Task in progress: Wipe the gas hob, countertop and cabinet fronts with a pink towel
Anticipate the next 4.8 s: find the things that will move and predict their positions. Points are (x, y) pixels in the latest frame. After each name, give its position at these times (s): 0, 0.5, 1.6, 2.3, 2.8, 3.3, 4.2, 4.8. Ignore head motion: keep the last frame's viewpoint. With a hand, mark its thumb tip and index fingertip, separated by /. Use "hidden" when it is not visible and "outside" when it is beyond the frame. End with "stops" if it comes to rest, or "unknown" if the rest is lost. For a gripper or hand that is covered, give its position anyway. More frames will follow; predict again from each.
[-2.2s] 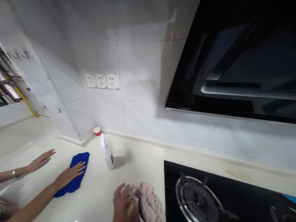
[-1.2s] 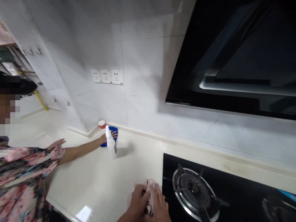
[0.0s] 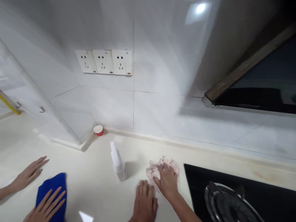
pink towel: (162, 173) (127, 148) (175, 215) (175, 215) (175, 215) (175, 215) (175, 215) (172, 217)
left hand: (153, 197)/(153, 187) (153, 197)/(153, 185) (149, 192)/(151, 185) stops
right hand: (156, 176)/(157, 165) (122, 154)/(123, 143) (187, 184)/(179, 179) (179, 165)/(177, 158) (183, 165)/(179, 158) unknown

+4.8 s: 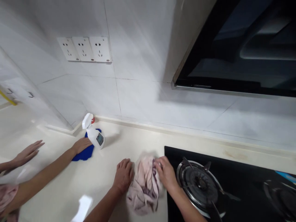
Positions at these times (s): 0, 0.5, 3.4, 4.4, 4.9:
pink towel: (145, 184) (148, 171) outside (135, 206) (144, 165)
left hand: (131, 169)/(133, 164) (131, 169)/(133, 164) outside outside/(155, 197) (152, 158)/(149, 147)
right hand: (156, 162)/(155, 166) (147, 162)/(150, 154) outside (171, 221)/(171, 205) (170, 221)/(168, 206)

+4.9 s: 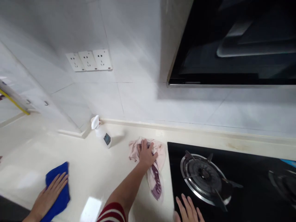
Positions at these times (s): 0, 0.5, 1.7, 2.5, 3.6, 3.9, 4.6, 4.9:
pink towel: (149, 160) (129, 158) (147, 220) (67, 207) (74, 214) (65, 216) (69, 191) (80, 211)
left hand: (156, 153)/(153, 143) (131, 154)/(128, 148) outside outside/(69, 208) outside/(78, 215) outside/(71, 215) (65, 218)/(70, 195) (81, 204)/(81, 194)
right hand: (178, 212)/(175, 198) (179, 216)/(179, 199) (180, 214)/(181, 199) stops

